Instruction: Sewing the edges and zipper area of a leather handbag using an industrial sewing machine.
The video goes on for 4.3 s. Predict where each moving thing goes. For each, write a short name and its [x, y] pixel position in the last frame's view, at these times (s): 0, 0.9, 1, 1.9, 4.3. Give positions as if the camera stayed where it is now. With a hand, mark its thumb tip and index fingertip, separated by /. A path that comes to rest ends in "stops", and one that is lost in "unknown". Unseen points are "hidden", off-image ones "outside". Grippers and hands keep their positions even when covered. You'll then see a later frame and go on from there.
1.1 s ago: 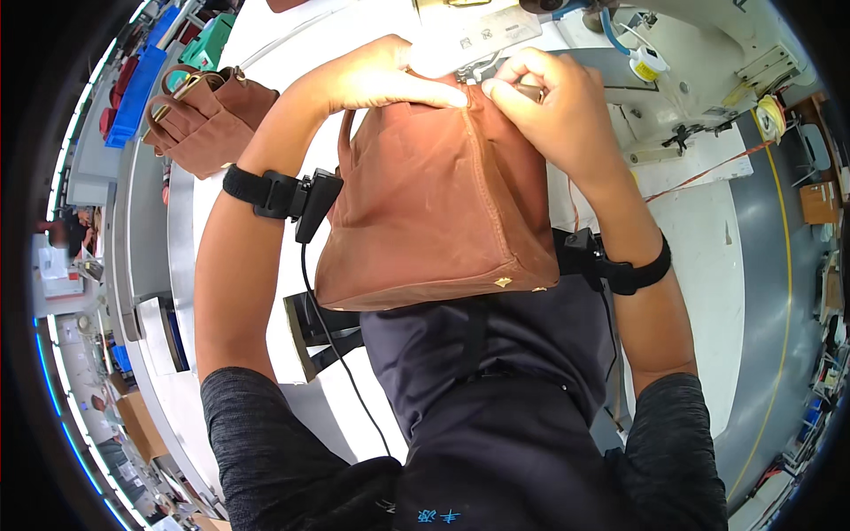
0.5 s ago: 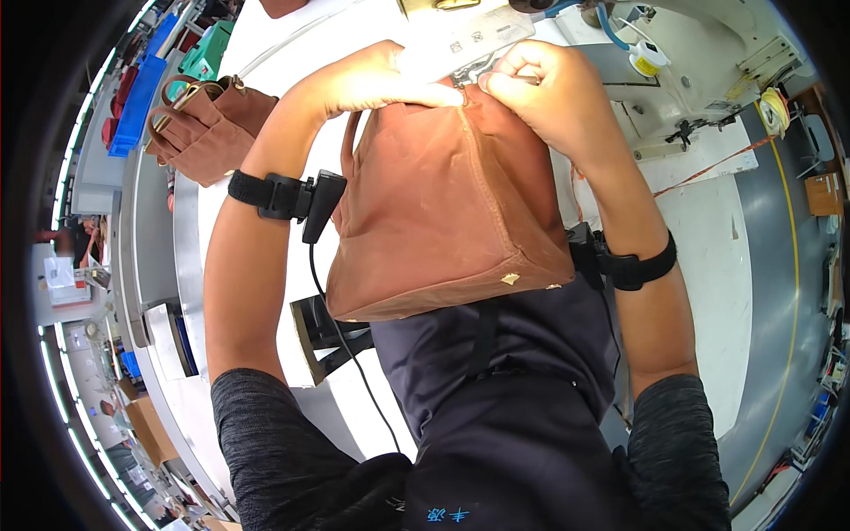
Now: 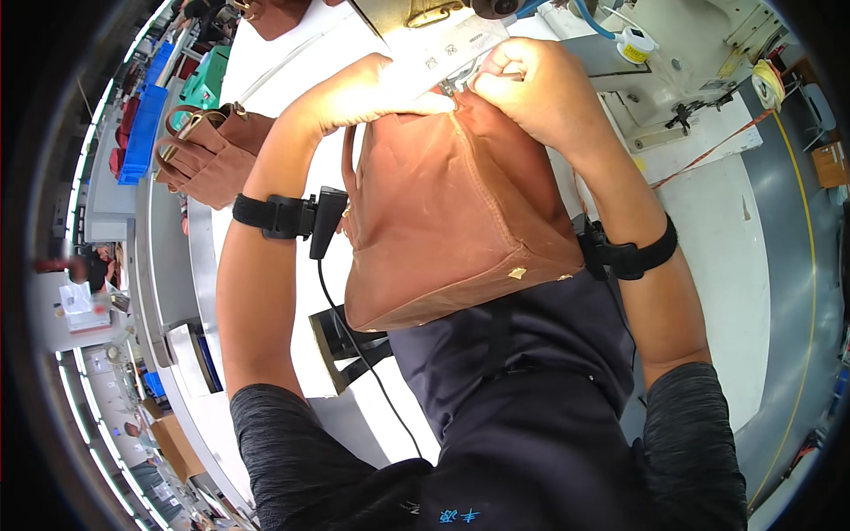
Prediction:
brown leather handbag: [454, 212] [376, 174] [394, 175] [355, 118] [356, 128]
left hand: [445, 107]/[431, 85] [347, 99]/[347, 74] [377, 188]/[388, 106] [419, 156]/[435, 113] [432, 151]/[446, 111]
right hand: [478, 82]/[487, 82] [458, 147]/[461, 134] [458, 146]/[459, 134] [469, 131]/[464, 117] unknown

